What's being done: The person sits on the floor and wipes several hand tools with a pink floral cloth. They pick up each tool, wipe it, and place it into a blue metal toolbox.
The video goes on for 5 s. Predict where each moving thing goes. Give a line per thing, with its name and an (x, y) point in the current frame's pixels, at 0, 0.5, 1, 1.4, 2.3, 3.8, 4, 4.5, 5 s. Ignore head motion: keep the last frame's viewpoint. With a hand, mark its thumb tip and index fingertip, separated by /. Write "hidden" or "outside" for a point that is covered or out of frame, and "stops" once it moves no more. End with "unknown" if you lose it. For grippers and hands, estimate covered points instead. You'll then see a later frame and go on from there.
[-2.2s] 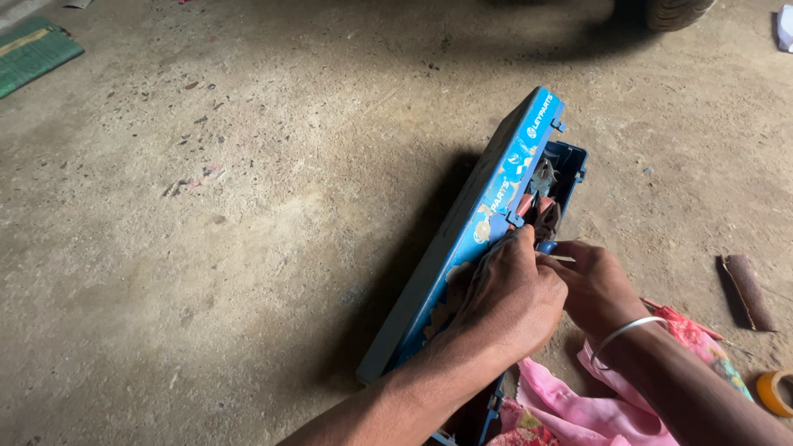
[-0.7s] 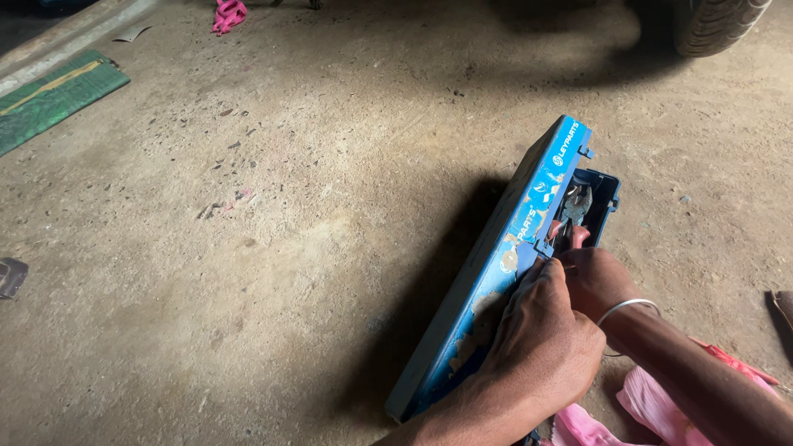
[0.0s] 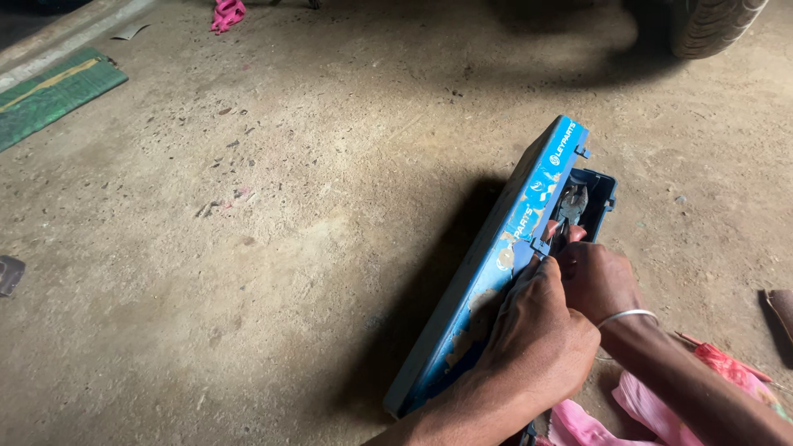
left hand: (570, 311)/(541, 262) (568, 308)/(545, 260) (565, 317)/(542, 267) (568, 318)/(540, 263) (643, 308)/(642, 311) (723, 361)/(720, 322) (771, 347)/(761, 312) outside outside
right hand: (553, 269)/(558, 264) (534, 306)/(534, 287) (536, 299)/(527, 281) (533, 317)/(528, 290) (663, 328)/(641, 322) outside/(752, 323) outside/(782, 316) outside outside

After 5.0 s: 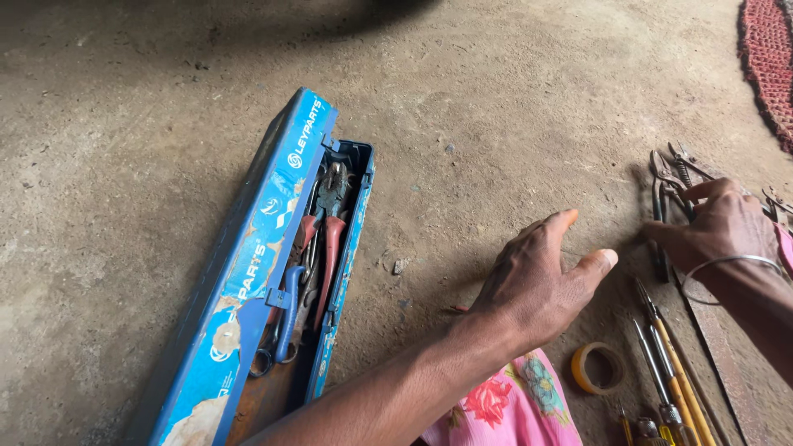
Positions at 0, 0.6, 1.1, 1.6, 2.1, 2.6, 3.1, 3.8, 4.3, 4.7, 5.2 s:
pink floral cloth: (508, 406) (508, 406) (508, 406) (508, 406) (504, 426) (506, 363) (511, 374) (546, 363) (522, 389) (500, 398) (526, 378)
metal snips with dark green handles: (662, 198) (550, 230) (437, 334) (390, 399) (391, 400) (383, 445) outside outside outside outside outside
left hand: (610, 255)/(565, 211) (544, 231)/(539, 249) (473, 357)/(461, 320) (418, 425)/(413, 349) (420, 424)/(413, 349) (418, 445)/(410, 347) outside/(420, 408) outside/(444, 396) outside outside (328, 390)/(426, 403)
right hand: (643, 233)/(700, 205) (533, 258)/(568, 207) (443, 409)/(490, 321) (460, 427)/(488, 367) outside/(489, 402) (465, 402)/(463, 336) (451, 386)/(451, 340) (545, 333)/(554, 318) (482, 364)/(481, 332) (469, 381)/(472, 344) (562, 324)/(548, 310)

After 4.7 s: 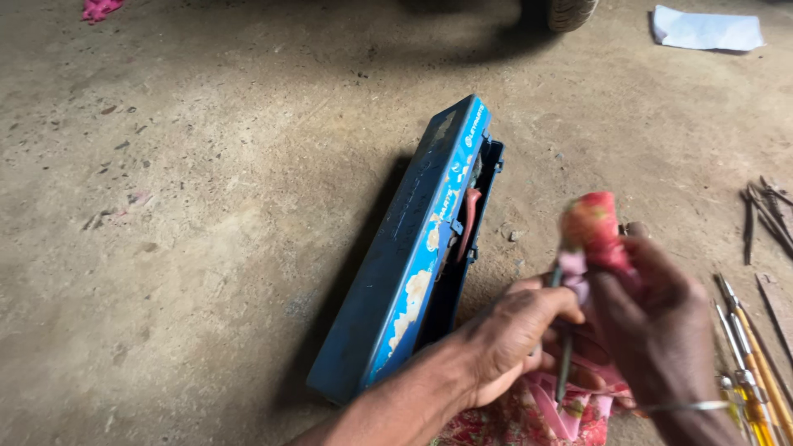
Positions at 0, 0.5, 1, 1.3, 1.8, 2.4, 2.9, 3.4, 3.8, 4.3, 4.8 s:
blue metal toolbox with hinged lid: (414, 254) (414, 254) (414, 254) (414, 254) (414, 254) (414, 254) (414, 254) (414, 254) (414, 254) (415, 249) (423, 237)
pink floral cloth: (589, 341) (611, 329) (573, 349) (561, 365) (565, 347) (573, 360) (570, 389) (501, 376) stops
metal snips with dark green handles: (561, 297) (568, 273) (561, 243) (545, 227) (574, 203) (542, 206) (545, 211) (562, 219) (512, 257) (498, 251) (466, 259)
left hand: (581, 311)/(594, 307) (552, 223)/(582, 268) (545, 236)/(582, 256) (533, 215)/(563, 235) (541, 216)/(571, 198) (522, 204)/(543, 210) (520, 204)/(546, 210) (538, 217)/(557, 228) (483, 236)/(507, 247) (487, 255)/(451, 238) (474, 311)/(448, 257)
right hand: (600, 274)/(599, 258) (666, 254)/(653, 250) (574, 276)/(578, 261) (550, 289)/(544, 280) (589, 258)/(567, 245) (575, 312)/(570, 305) (606, 384)/(586, 343) (603, 247)/(563, 254) (525, 278)/(502, 280) (505, 277)/(481, 283) (469, 290)/(450, 300)

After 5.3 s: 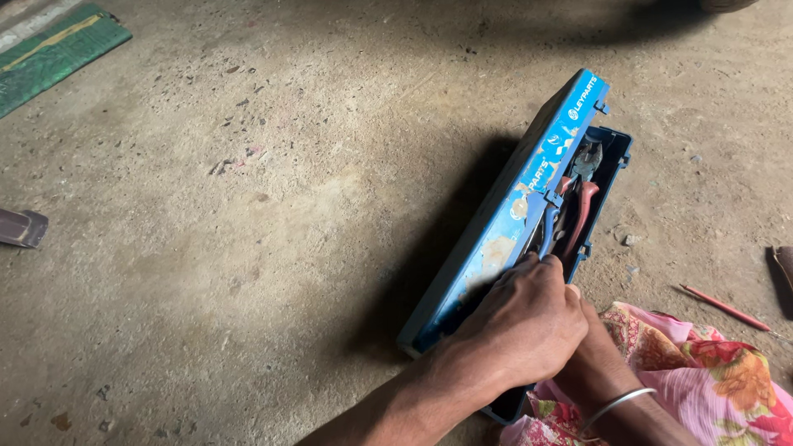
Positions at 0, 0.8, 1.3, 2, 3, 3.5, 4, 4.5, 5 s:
blue metal toolbox with hinged lid: (514, 229) (506, 229) (516, 231) (497, 236) stops
thin rusty long-nose pliers: outside outside outside outside outside outside outside outside (786, 214)
left hand: (565, 298)/(544, 294) (605, 308)/(551, 325) (624, 278)/(564, 297) (784, 287)/(739, 286) outside outside outside outside (781, 235)/(755, 257)
right hand: (528, 328)/(530, 319) (509, 360)/(504, 351) (570, 283)/(539, 291) (723, 309)/(708, 280) outside outside outside outside outside/(759, 237)

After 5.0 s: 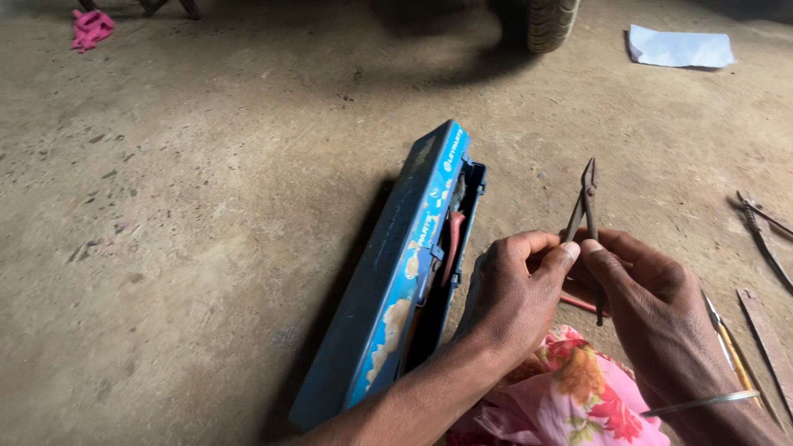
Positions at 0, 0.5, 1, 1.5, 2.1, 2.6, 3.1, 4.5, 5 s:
pink floral cloth: (558, 399) (558, 399) (552, 418) (550, 363) (577, 357) (595, 324) (595, 323) (579, 324) (611, 316)
thin rusty long-nose pliers: (586, 223) (531, 267) (507, 277) (510, 303) (537, 299) hidden hidden hidden (578, 314)
left hand: (573, 245)/(566, 263) (504, 276)/(524, 294) (506, 297)/(506, 307) (521, 319)/(505, 295) (537, 329)/(535, 304) (578, 351)/(543, 296) (571, 344)/(542, 336) (544, 308)/(544, 338) (574, 315)/(566, 339)
right hand: (592, 250)/(570, 245) (544, 305)/(528, 288) (573, 409)/(581, 373) (531, 329)/(504, 296) (562, 285)/(578, 260) (617, 261)/(596, 267) (616, 265)/(599, 265) (611, 285)/(587, 282) (611, 340)/(619, 339)

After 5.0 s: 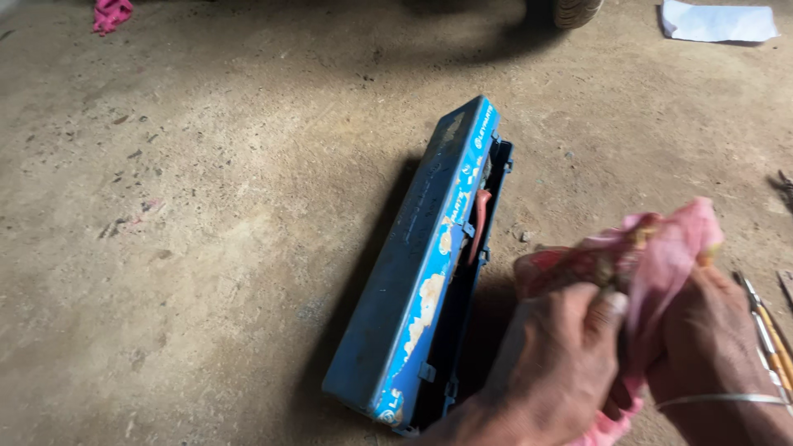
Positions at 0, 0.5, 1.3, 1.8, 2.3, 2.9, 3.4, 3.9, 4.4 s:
pink floral cloth: (642, 297) (648, 292) (583, 344) (581, 344) (620, 308) (584, 348) (582, 353) (568, 365) (629, 321)
thin rusty long-nose pliers: (616, 291) (612, 298) (564, 196) (551, 177) (583, 197) (564, 213) (565, 204) (567, 201) (618, 213)
left hand: (625, 286)/(611, 311) (641, 291)/(621, 315) (557, 215)/(545, 220) (542, 199)/(534, 216) (597, 215)/(570, 230) (561, 210)/(548, 203) (563, 187)/(549, 181) (561, 194)/(554, 189) (605, 225)/(595, 222)
right hand: (646, 320)/(654, 318) (651, 334)/(646, 318) (577, 276)/(550, 265) (577, 287)/(562, 264) (656, 228)/(622, 222) (590, 280)/(567, 264) (581, 277)/(550, 258) (569, 289)/(555, 280) (637, 229)/(610, 222)

